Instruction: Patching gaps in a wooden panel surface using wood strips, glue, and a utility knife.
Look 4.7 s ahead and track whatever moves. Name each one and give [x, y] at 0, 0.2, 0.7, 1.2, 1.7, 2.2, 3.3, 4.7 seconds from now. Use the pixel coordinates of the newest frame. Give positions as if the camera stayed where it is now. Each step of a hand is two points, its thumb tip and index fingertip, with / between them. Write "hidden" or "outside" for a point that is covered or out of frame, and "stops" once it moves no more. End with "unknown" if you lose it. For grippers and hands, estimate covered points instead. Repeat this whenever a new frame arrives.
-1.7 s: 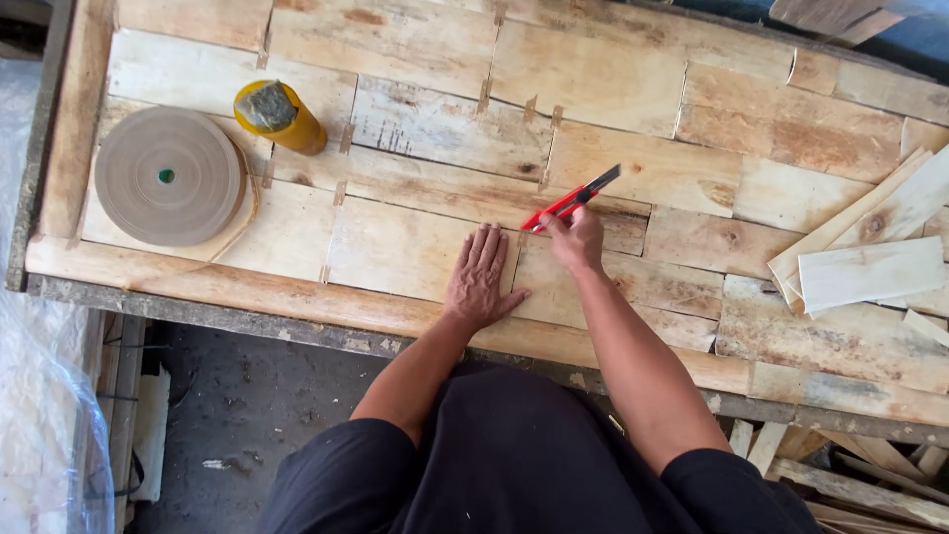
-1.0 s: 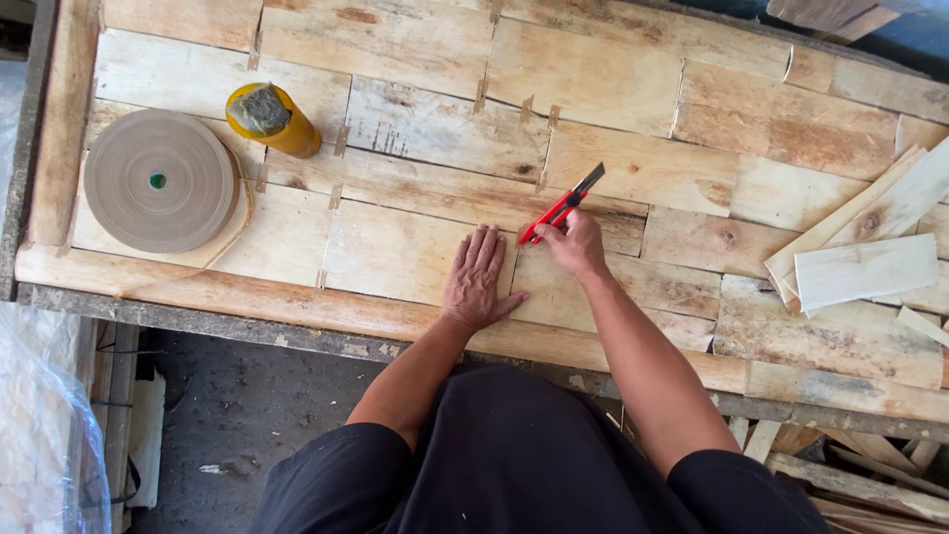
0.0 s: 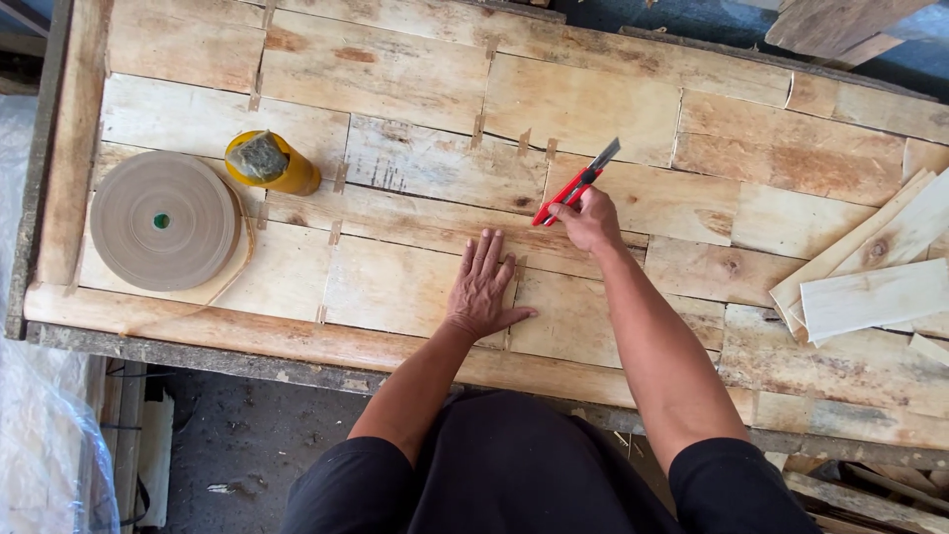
red utility knife: [577, 184] [580, 183] [600, 141] [600, 128] [643, 252] [657, 287] [654, 284] [662, 282]
left hand: [536, 314]/[510, 253] [535, 315]/[508, 247] [539, 308]/[513, 240] [542, 309]/[514, 234] [545, 295]/[512, 232] [562, 271]/[533, 221] [580, 311]/[540, 254] [565, 342]/[534, 278]
right hand: [550, 208]/[563, 204] [554, 203]/[565, 202] [569, 154]/[578, 153] [570, 146]/[577, 143] [640, 272]/[650, 253] [653, 302]/[669, 280] [649, 305]/[670, 287] [657, 302]/[680, 284]

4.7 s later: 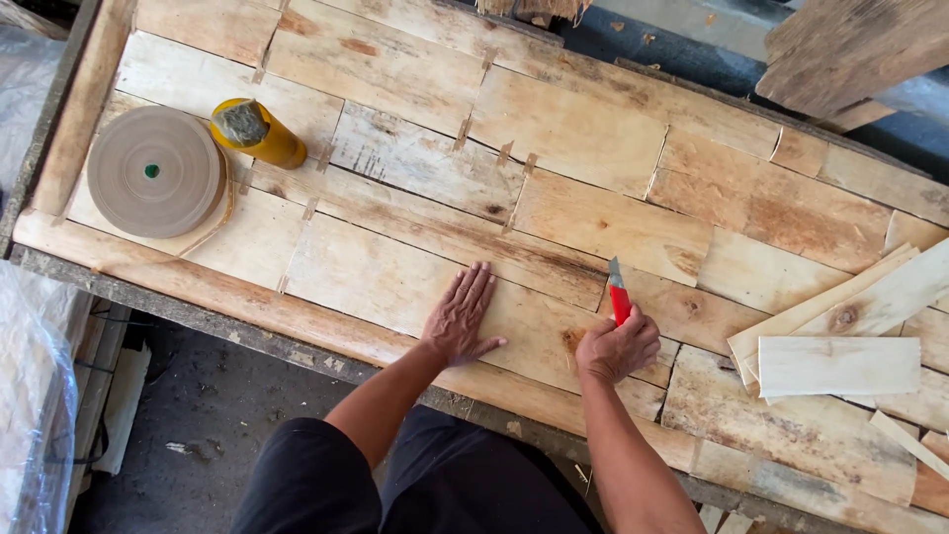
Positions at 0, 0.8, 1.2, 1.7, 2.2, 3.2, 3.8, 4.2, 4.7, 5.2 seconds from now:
left hand: [508, 339]/[490, 274] [537, 286]/[514, 219] [561, 218]/[538, 154] [553, 192]/[511, 136] [529, 206]/[504, 144] [499, 180]/[471, 114] [496, 191]/[471, 127] [499, 183]/[469, 122] [506, 165]/[476, 99] [522, 106]/[493, 44]

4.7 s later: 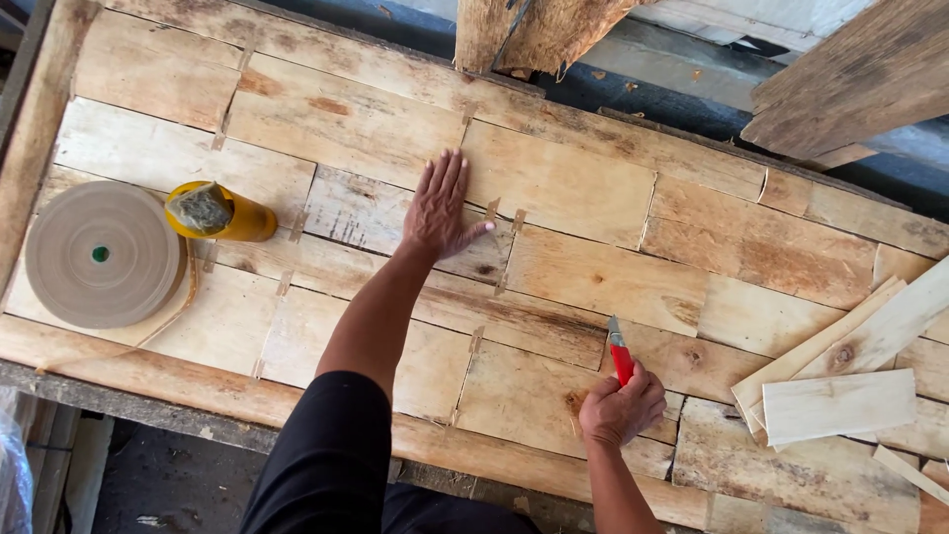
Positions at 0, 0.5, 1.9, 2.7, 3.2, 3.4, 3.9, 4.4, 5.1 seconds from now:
left hand: [497, 225]/[460, 156] [510, 163]/[475, 99] [507, 177]/[474, 109] [499, 203]/[453, 147] [510, 255]/[496, 191] [532, 241]/[503, 185] [522, 243]/[480, 191] [538, 244]/[496, 180] [535, 304]/[506, 238]

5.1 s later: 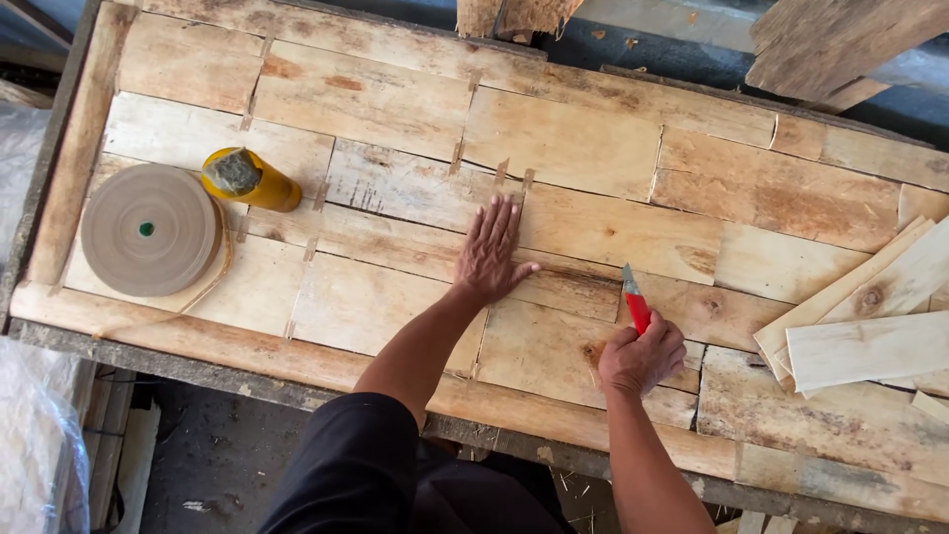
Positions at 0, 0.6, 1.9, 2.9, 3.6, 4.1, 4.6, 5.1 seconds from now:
red utility knife: [636, 306] [642, 306] [642, 298] [628, 325] [520, 345] stops
left hand: [542, 265]/[511, 203] [534, 339]/[500, 275] [494, 354]/[444, 313] [342, 340]/[306, 279] [340, 304]/[317, 248] [327, 339]/[301, 283] [320, 370]/[282, 327] [262, 393]/[267, 399]
right hand: [630, 329]/[652, 312] [633, 323]/[655, 306] [638, 317]/[656, 304] [622, 338]/[636, 330] [522, 364]/[537, 357] [518, 359]/[539, 347] stops

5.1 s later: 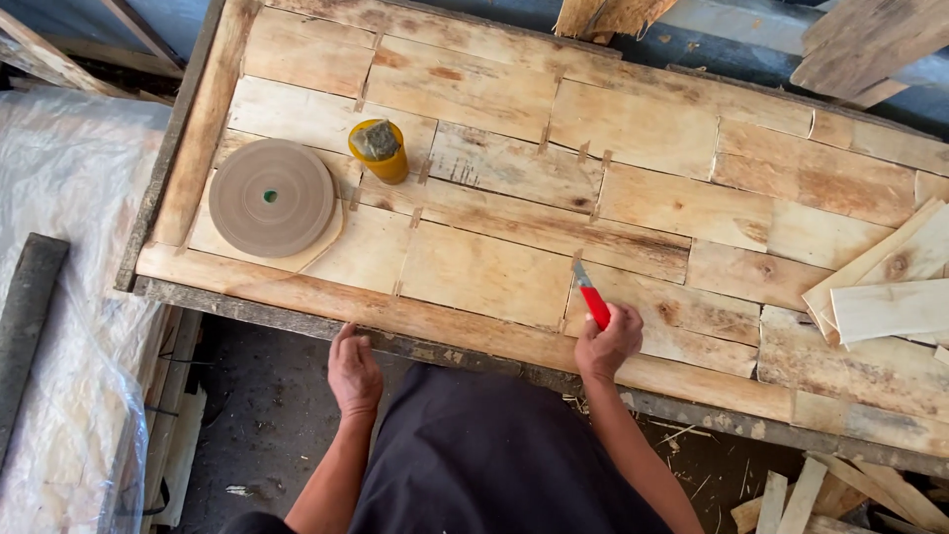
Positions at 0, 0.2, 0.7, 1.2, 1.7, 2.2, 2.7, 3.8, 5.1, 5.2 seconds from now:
red utility knife: [592, 298] [567, 284] [530, 265] [497, 276] stops
strip of brown paper tape: hidden hidden hidden hidden hidden hidden hidden [347, 240] [386, 170] [381, 163]
left hand: [363, 335]/[364, 342] [367, 344]/[366, 365] [331, 303]/[324, 299] [325, 266]/[324, 269] [344, 247]/[344, 256] [336, 237]/[334, 232] [352, 230]/[350, 234] [320, 248]/[317, 255] [382, 177]/[354, 162] [402, 180]/[371, 170]
right hand: [590, 314]/[609, 303] [570, 300]/[586, 285] [536, 284]/[552, 262] [428, 268]/[432, 251] [343, 236]/[350, 233] [365, 222]/[364, 227] [342, 235]/[348, 242] [348, 245]/[344, 236] [414, 180]/[419, 183] [412, 177]/[421, 177]

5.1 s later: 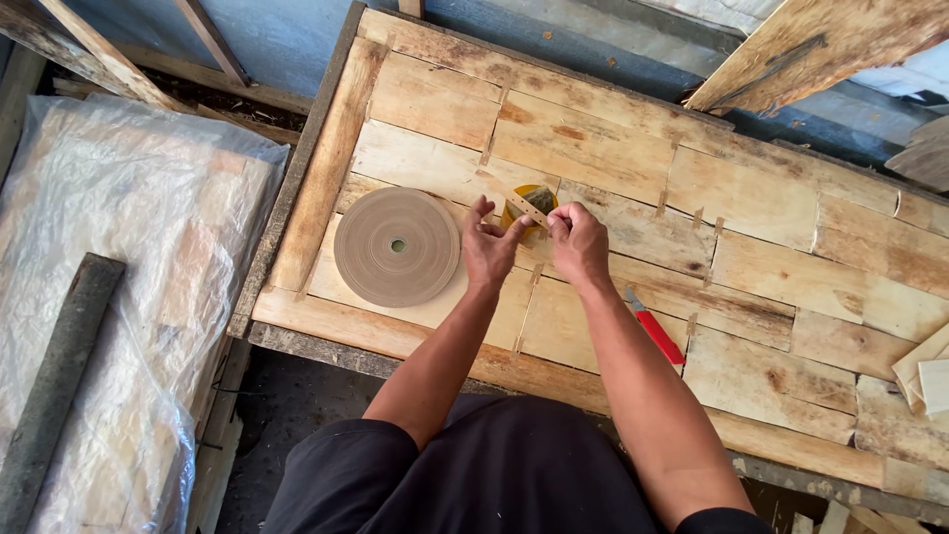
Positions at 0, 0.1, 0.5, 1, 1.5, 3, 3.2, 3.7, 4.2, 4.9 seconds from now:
strip of brown paper tape: [522, 205] [511, 196] [524, 214] [588, 229] [524, 200] [549, 211] [541, 209] [550, 174] [532, 197] [459, 306]
left hand: [526, 215]/[481, 194] [536, 216]/[489, 200] [536, 207]/[505, 200] [532, 204]/[502, 195] [532, 214]/[499, 195] [523, 229]/[521, 235] [517, 226]/[518, 241] [513, 215]/[518, 229] [503, 234]/[509, 248] [461, 322]/[461, 328]
right hand: [550, 217]/[553, 219] [547, 214]/[554, 214] [549, 216]/[561, 210] [626, 242]/[632, 242] [553, 199]/[563, 193] [576, 193]/[581, 181] [565, 183]/[568, 169] [514, 211]/[556, 190] [511, 206]/[531, 199] [509, 205]/[535, 188]

